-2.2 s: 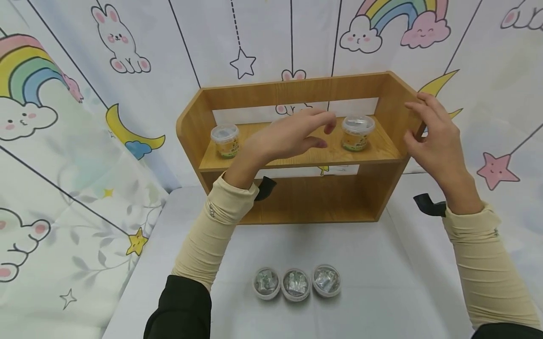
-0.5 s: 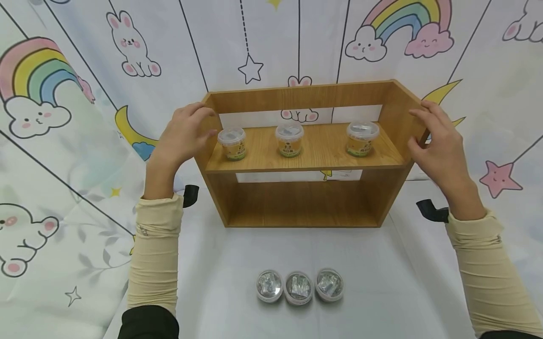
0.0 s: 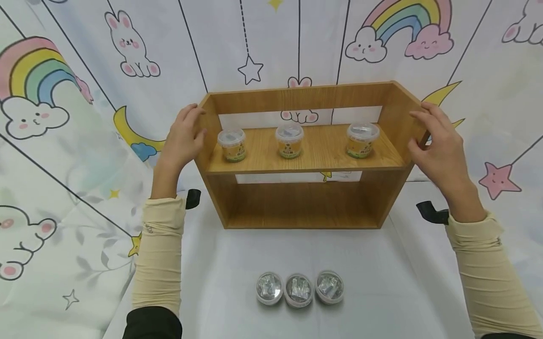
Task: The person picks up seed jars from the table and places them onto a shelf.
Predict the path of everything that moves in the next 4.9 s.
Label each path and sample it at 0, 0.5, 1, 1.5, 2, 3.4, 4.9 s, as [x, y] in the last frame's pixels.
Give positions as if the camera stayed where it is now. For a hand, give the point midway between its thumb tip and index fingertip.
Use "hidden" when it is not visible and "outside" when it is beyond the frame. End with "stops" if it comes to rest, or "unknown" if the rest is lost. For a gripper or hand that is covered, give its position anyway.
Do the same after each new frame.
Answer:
small seed jar with red label: [329, 287] [329, 287] [329, 287] [329, 287] [329, 287] [329, 287] [327, 269]
right hand: [415, 124] [415, 123] [414, 123] [417, 128] [410, 150] [338, 281] [340, 283]

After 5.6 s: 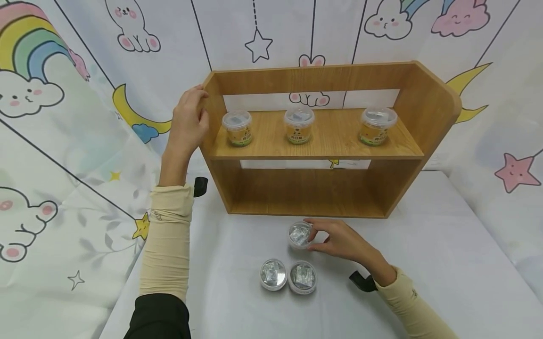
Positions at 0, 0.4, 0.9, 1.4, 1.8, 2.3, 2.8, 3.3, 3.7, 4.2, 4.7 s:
small seed jar with red label: [300, 236] [280, 226] [263, 215] [252, 210] [249, 206] [250, 204] [250, 203] [250, 198] [250, 195] stops
right hand: [312, 249] [291, 238] [273, 226] [259, 218] [255, 213] [254, 206] [250, 225] [251, 224] [249, 223] [253, 222] [263, 221]

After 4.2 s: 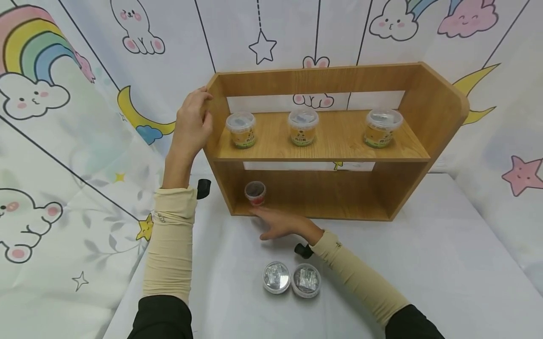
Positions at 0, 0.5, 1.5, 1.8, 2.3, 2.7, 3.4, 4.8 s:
small seed jar with red label: [306, 281] [306, 281] [306, 281] [306, 281] [306, 281] [306, 281] [306, 282] [306, 240]
right hand: [256, 224] [267, 223] [304, 256] [315, 269] [320, 285] [321, 292] [324, 295] [322, 252]

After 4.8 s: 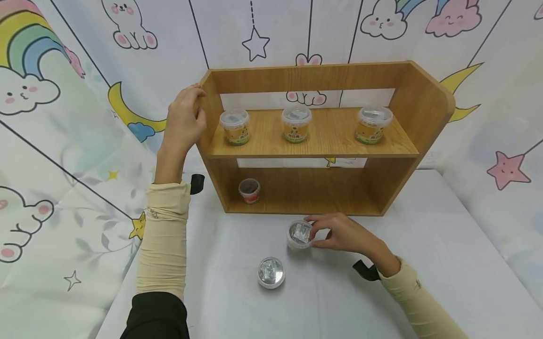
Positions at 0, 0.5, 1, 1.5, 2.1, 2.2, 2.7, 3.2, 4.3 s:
small seed jar with red label: [300, 235] [300, 212] [299, 204] [296, 205] [297, 205] [296, 203] [293, 197] [293, 193] [293, 190]
right hand: [315, 246] [312, 222] [309, 212] [306, 212] [304, 207] [303, 207] [297, 214] [292, 223] [286, 246]

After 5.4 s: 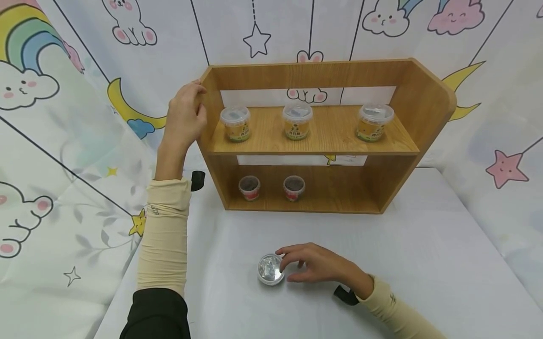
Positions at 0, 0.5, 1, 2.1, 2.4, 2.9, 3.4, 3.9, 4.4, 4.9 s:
small seed jar with red label: [271, 269] [272, 272] [281, 263] [334, 220] [343, 215] [357, 205] [359, 205] [359, 204] [357, 201] [356, 194]
right hand: [288, 278] [288, 280] [297, 272] [348, 233] [357, 226] [370, 216] [372, 214] [371, 210] [358, 221] [355, 222]

